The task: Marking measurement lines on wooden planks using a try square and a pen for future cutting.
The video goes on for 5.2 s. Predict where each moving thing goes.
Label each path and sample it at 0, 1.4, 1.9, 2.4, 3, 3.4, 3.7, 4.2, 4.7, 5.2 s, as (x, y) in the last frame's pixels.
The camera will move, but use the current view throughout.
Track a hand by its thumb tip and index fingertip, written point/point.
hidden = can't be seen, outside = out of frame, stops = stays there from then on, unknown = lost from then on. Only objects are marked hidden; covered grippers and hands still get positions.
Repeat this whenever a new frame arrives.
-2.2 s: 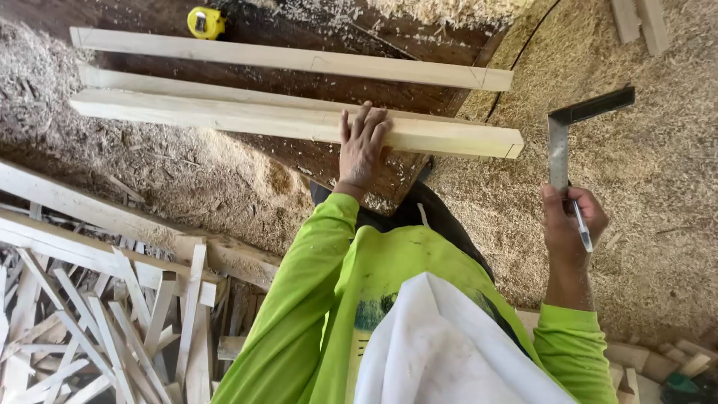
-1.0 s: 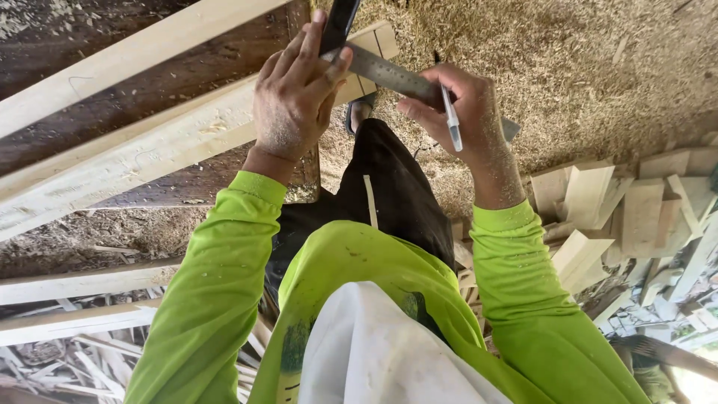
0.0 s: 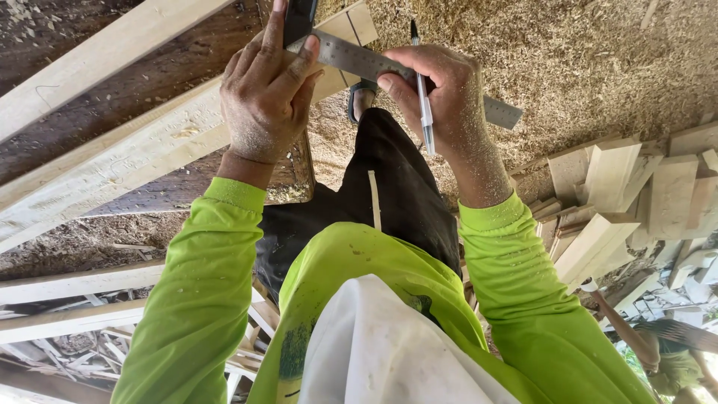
try square with black handle: (359, 61) (337, 65) (334, 64) (354, 70) outside outside (194, 101) outside (3, 272) (146, 194)
white pen: (424, 95) (398, 47) (395, 42) (470, 67) (555, 118) (538, 127) (381, 138) outside (50, 267) (128, 166)
pale wooden plank: (151, 146) (155, 153) (156, 154) (166, 151) (151, 146) (145, 155) (127, 162) (127, 162) (127, 162) (160, 154)
left hand: (321, 66)/(317, 38) (303, 71)/(312, 43) (303, 71)/(312, 44) (308, 69)/(312, 47) (303, 80)/(263, 51) (315, 75)/(279, 49) (149, 202)/(150, 118) outside/(26, 318) outside/(10, 291) (39, 249)/outside
right hand: (381, 75)/(389, 53) (345, 43)/(339, 38) (338, 41)/(329, 32) (403, 70)/(412, 64) (506, 63)/(497, 81) (494, 82)/(492, 89) (314, 126)/(332, 115) outside (48, 275)/(43, 250) (112, 163)/(102, 144)

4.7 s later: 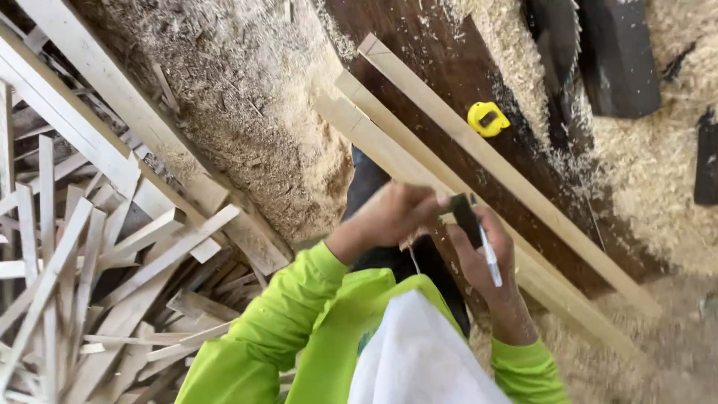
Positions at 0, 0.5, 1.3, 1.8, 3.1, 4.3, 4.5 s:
try square with black handle: (460, 211) (462, 230) (423, 185) (360, 141) (344, 137) (336, 162) (338, 163)
white pen: (488, 249) (526, 247) (495, 188) (433, 152) (430, 149) (356, 94) (362, 92)
pale wooden plank: (449, 202) (447, 200) (426, 177) (411, 165) stops
left hand: (440, 197)/(427, 207) (327, 126)/(328, 91) (337, 106)/(316, 82) (357, 160)/(338, 153) (409, 138)/(406, 109) (419, 144)/(415, 125) (419, 143)/(417, 128)
right hand: (448, 228)/(458, 215) (499, 219)/(513, 214) (459, 174)/(475, 163) (410, 143)/(409, 133) (412, 135)/(414, 132) (327, 107)/(332, 107) (334, 105)/(341, 111)

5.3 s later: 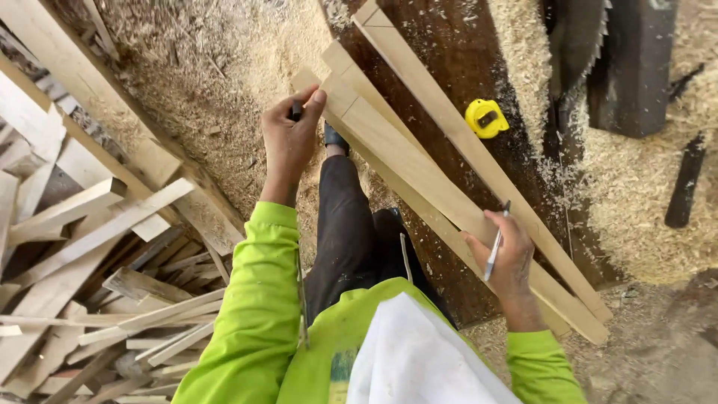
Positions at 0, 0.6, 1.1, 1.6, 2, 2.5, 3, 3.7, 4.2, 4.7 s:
try square with black handle: (298, 252) (344, 209) (344, 214) (273, 192) (473, 230) (454, 165) (359, 142) (402, 111) (416, 108) (421, 109)
white pen: (496, 244) (482, 259) (496, 253) (510, 262) (512, 288) (517, 176) (531, 142) (429, 168) (443, 160) (444, 162)
pale wooden plank: (443, 196) (448, 204) (447, 200) (413, 183) (470, 183) (470, 183) (470, 183) (447, 208) (429, 214) (427, 213)
left hand: (315, 91)/(312, 89) (340, 80)/(326, 101) (345, 73)/(333, 94) (262, 119)/(274, 142) (369, 212)/(378, 230) (417, 213)/(418, 209) (350, 134)/(352, 134) (391, 168)/(390, 166) (399, 171)/(397, 167) (401, 173)/(399, 170)
right hand: (465, 231)/(492, 211) (460, 245)/(478, 226) (476, 233)/(493, 217) (478, 257)/(513, 234) (485, 263)/(473, 247) (479, 147)/(471, 151) (488, 117)/(481, 120) (399, 153)/(410, 137) (412, 146)/(419, 139) (416, 147)/(423, 139)

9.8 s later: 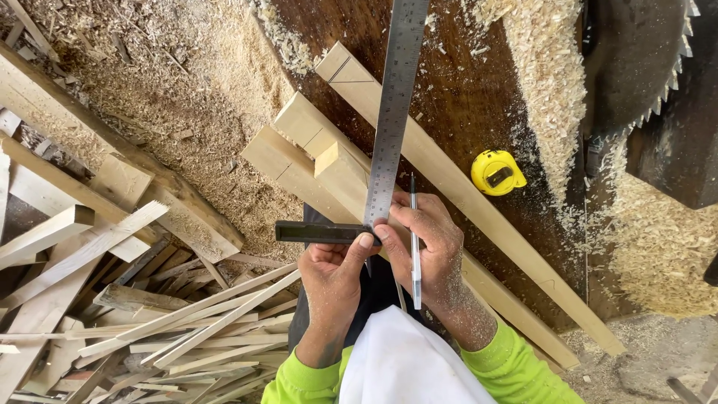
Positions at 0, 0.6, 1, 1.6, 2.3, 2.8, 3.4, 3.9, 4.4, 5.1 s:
try square with black handle: (386, 157) (385, 142) (362, 144) (341, 154) (337, 161) (348, 144) (162, 260) (202, 268) (212, 262) (211, 279)
white pen: (415, 245) (412, 223) (470, 106) (332, 79) (315, 94) (498, 244) (483, 317) (489, 301) (509, 279) (522, 278)
pale wooden plank: (401, 238) (403, 200) (412, 215) (412, 215) (412, 215) (412, 215) (429, 226) (475, 259) (514, 253) (533, 298)
left hand: (367, 239)/(366, 232) (363, 207)/(361, 206) (344, 194)/(343, 198) (327, 180)/(323, 188) (328, 172)/(323, 178) (324, 190)/(325, 188) (182, 303)/(195, 297) (209, 296)/(216, 293) (218, 291)/(221, 289) (198, 304)/(207, 303)
right hand: (381, 226)/(387, 211) (378, 201)/(386, 187) (414, 113)/(398, 97) (310, 111)/(322, 115) (300, 129)/(315, 126) (439, 209)/(444, 197) (470, 306)/(490, 293) (481, 301)/(505, 290) (500, 264)/(540, 251) (534, 260)/(545, 255)

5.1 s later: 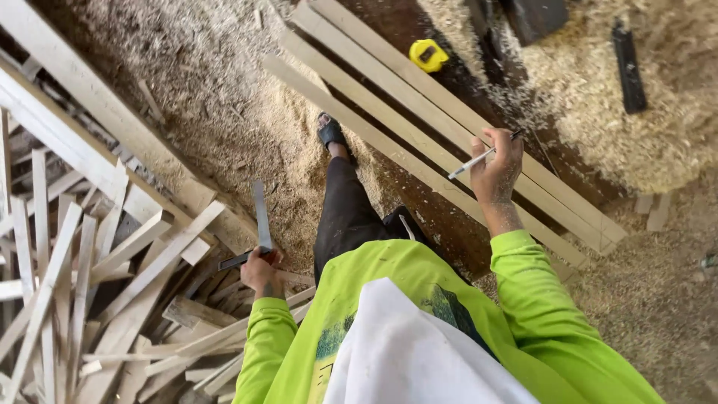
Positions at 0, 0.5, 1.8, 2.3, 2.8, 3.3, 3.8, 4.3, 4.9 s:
try square with black handle: (263, 228) (159, 165) (242, 69) (242, 72) (243, 71) (236, 73) (232, 69) stops
white pen: (477, 159) (594, 244) (604, 274) (594, 276) (594, 278) (588, 287) (598, 282) stops
pale wooden plank: (449, 129) (530, 145) stops
pale wooden plank: (409, 164) (409, 164) (429, 200) (426, 194) (428, 194) (414, 194) (417, 192) stops
left hand: (252, 246)/(258, 248) (147, 168)/(157, 162) (273, 65)/(264, 81) (260, 77)/(257, 86) (263, 74)/(258, 82) (260, 78)/(252, 87) (256, 74)/(244, 84) (259, 75)/(248, 86) (256, 74)/(237, 83)
right hand: (476, 138)/(485, 134) (591, 225)/(561, 220) (583, 265)/(579, 270) (583, 266)/(578, 284) (585, 272)/(580, 288) (581, 279)/(571, 284) (585, 278)/(574, 281) (586, 280)/(575, 283) (587, 279)/(579, 287)

